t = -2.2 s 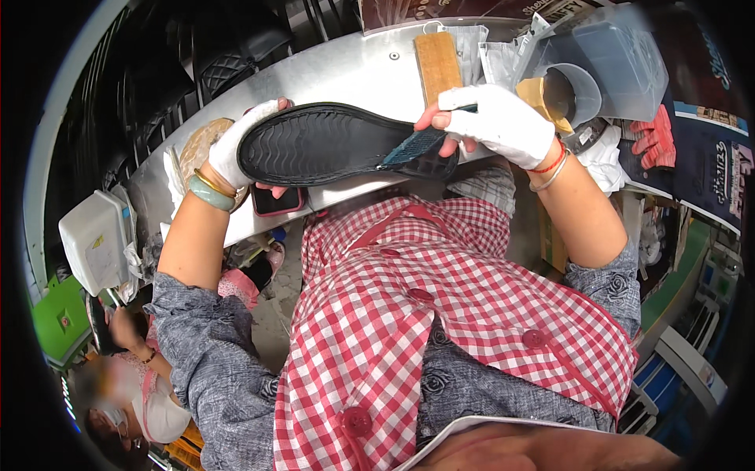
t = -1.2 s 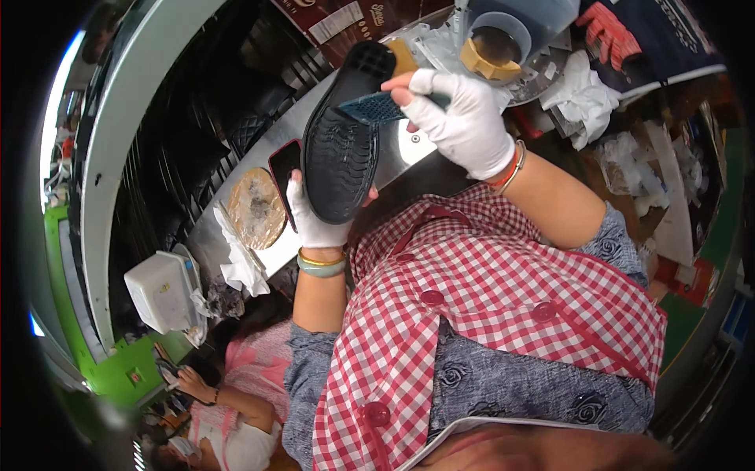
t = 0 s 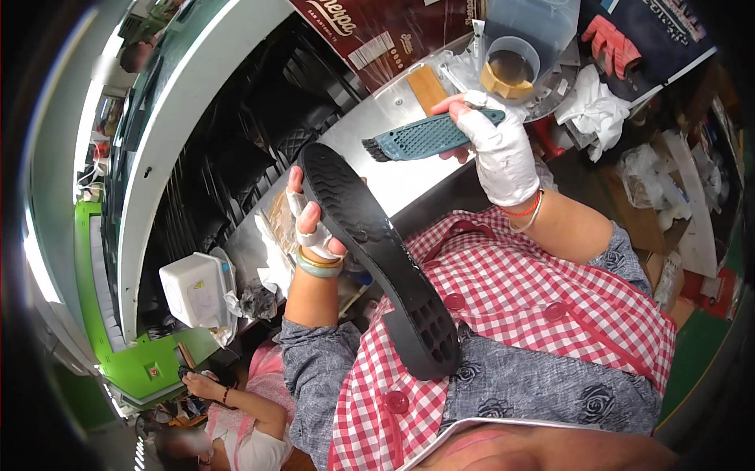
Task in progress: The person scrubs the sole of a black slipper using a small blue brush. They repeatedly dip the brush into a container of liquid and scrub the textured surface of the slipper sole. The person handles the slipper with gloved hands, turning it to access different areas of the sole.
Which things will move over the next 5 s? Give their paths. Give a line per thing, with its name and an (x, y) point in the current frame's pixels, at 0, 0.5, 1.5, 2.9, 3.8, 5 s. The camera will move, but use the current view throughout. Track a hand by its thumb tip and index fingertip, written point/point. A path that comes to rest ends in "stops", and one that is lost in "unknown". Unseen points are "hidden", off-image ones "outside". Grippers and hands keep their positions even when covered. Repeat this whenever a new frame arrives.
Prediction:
small blue brush: (425, 137) (423, 161) (442, 103) (397, 117) (394, 110) (393, 110)
black slipper sole: (380, 257) (369, 268) outside stops
left hand: (335, 231)/(310, 191) (311, 245)/(275, 192) (476, 175)/(482, 146) (490, 194)/(490, 173) (479, 187)/(481, 169) (476, 189)/(479, 171)
right hand: (458, 102)/(436, 114) (451, 129)/(430, 137) (473, 123)/(460, 107) (403, 149)/(398, 141) (401, 141)/(392, 132) (401, 144)/(392, 132)

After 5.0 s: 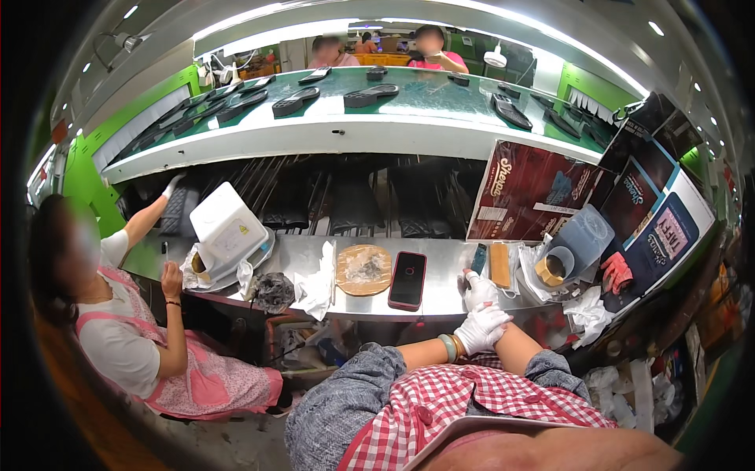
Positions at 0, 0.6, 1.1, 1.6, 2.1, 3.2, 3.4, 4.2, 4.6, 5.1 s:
small blue brush: (479, 260) (479, 260) (478, 261) (476, 263) (476, 265) (572, 266) (564, 268) (559, 271) (522, 265) (506, 270)
black slipper sole: (370, 95) (370, 95) (370, 95) (370, 95) (380, 91) (460, 283) (460, 283) (479, 271) (479, 273) (481, 266)
left hand: (503, 327)/(510, 318) (504, 328)/(509, 320) (503, 329)/(507, 321) (453, 159)/(456, 143) (367, 106)/(361, 88) (421, 286)/(441, 290) (435, 285)/(456, 291) (462, 274)/(476, 274) (447, 262)/(477, 274) (448, 256)/(479, 273)
right hand: (469, 283)/(468, 273) (471, 285)/(468, 273) (466, 281)/(467, 272) (465, 286)/(463, 279) (464, 286)/(463, 280) (582, 259)/(576, 260) (574, 259)/(571, 261) (577, 262)/(570, 265) (539, 257)/(530, 259) (520, 263)/(512, 265)

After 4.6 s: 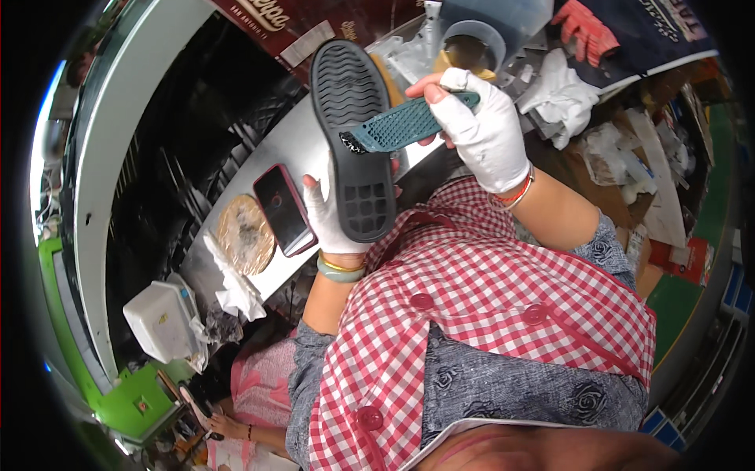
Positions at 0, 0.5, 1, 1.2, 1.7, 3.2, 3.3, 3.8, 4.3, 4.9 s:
small blue brush: (403, 124) (379, 154) (373, 193) (371, 208) (367, 228) (487, 56) (495, 50) (487, 56) (491, 54) (497, 54)
black slipper sole: (356, 141) (349, 136) (339, 132) (344, 133) (370, 155) (253, 129) (248, 173) (269, 185) (271, 170) (202, 169)
left hand: (296, 179)/(354, 144) (287, 179)/(355, 143) (278, 174)/(328, 127) (280, 175)/(333, 128) (283, 172)/(361, 146) (253, 195)/(263, 146) (241, 213)/(263, 162) (312, 224)/(299, 198) (276, 227)/(242, 186) (215, 234)/(188, 202)
right hand: (430, 89)/(415, 99) (397, 124)/(386, 132) (388, 169)/(379, 173) (385, 181)/(381, 184) (375, 199)/(370, 207) (528, 39)/(504, 41) (520, 32)/(505, 34) (508, 37)/(498, 40) (517, 31)/(505, 35) (519, 32)/(506, 34)

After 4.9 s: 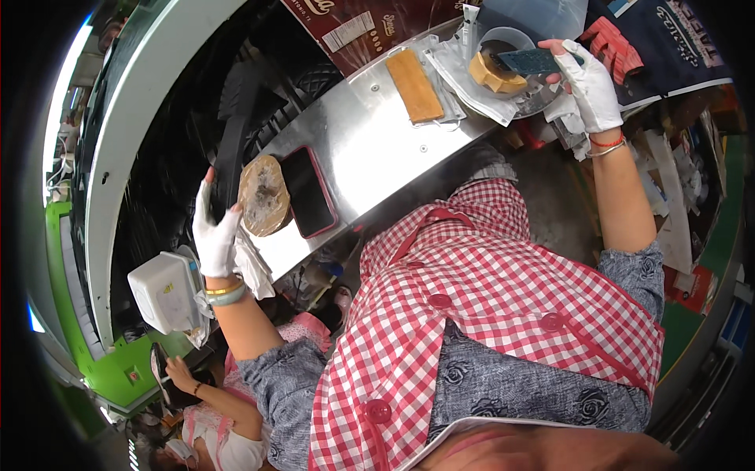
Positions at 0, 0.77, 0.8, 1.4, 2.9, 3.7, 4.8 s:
small blue brush: (531, 61) (524, 61) (525, 60) (493, 100) (457, 95) (427, 176) (374, 234)
black slipper sole: (234, 139) (399, 137) (399, 137) (392, 129) (406, 145) (394, 141) (389, 182)
left hand: (239, 204)/(214, 170) (344, 163)/(402, 134) (347, 161)/(403, 133) (344, 153)/(399, 126) (380, 223)/(429, 164) (330, 180)/(405, 150) (323, 176)/(380, 161)
right hand: (553, 43)/(540, 44) (542, 40)/(532, 45) (543, 40)/(532, 45) (537, 81)/(517, 84) (497, 63)/(473, 72) (453, 146)/(436, 157) (377, 209)/(370, 215)

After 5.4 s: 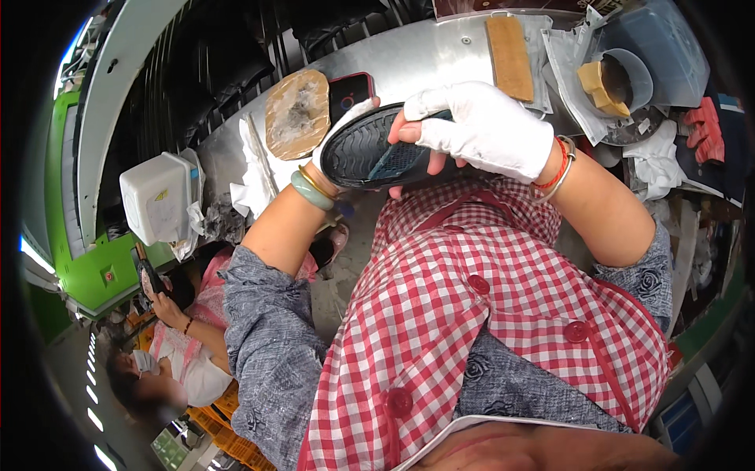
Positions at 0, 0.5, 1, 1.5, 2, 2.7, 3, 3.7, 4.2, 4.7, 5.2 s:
small blue brush: (399, 160) (430, 138) (472, 114) (489, 74) (476, 92) (668, 85) (594, 61) (483, 57) (475, 68) stops
black slipper sole: (395, 146) (405, 138) (411, 133) (420, 85) (439, 77) hidden hidden hidden hidden hidden hidden
left hand: (377, 97)/(424, 124) (367, 88)/(406, 108) (346, 78)/(389, 92) (339, 70)/(427, 84) (370, 69)/(440, 80) unknown
right hand: (395, 134)/(391, 143) (438, 116)/(430, 122) (476, 86)/(469, 96) (536, 78)/(511, 62) (504, 79)/(493, 75) (671, 153)/(680, 120) (594, 111)/(608, 80) (476, 101)/(466, 86) (472, 115)/(456, 98) stops

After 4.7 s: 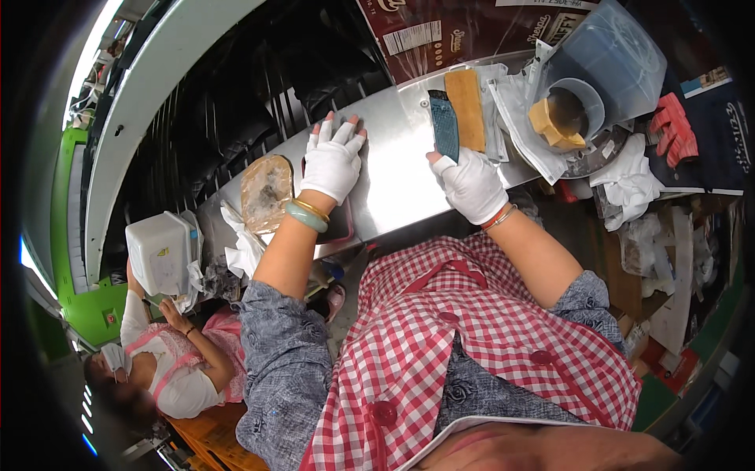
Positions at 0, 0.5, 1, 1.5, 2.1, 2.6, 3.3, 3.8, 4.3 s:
smartphone in red case: (337, 203) (337, 203) (337, 203) (337, 203) (337, 203) (320, 196) (327, 189) (329, 211) (320, 192)
left hand: (350, 155)/(362, 131) (353, 148)/(361, 136) (352, 151)/(363, 137) (345, 133)/(347, 114) (301, 161)/(302, 150) (354, 213)/(300, 193) (343, 201)/(299, 172) (336, 218)/(281, 181) (340, 195)/(292, 167)

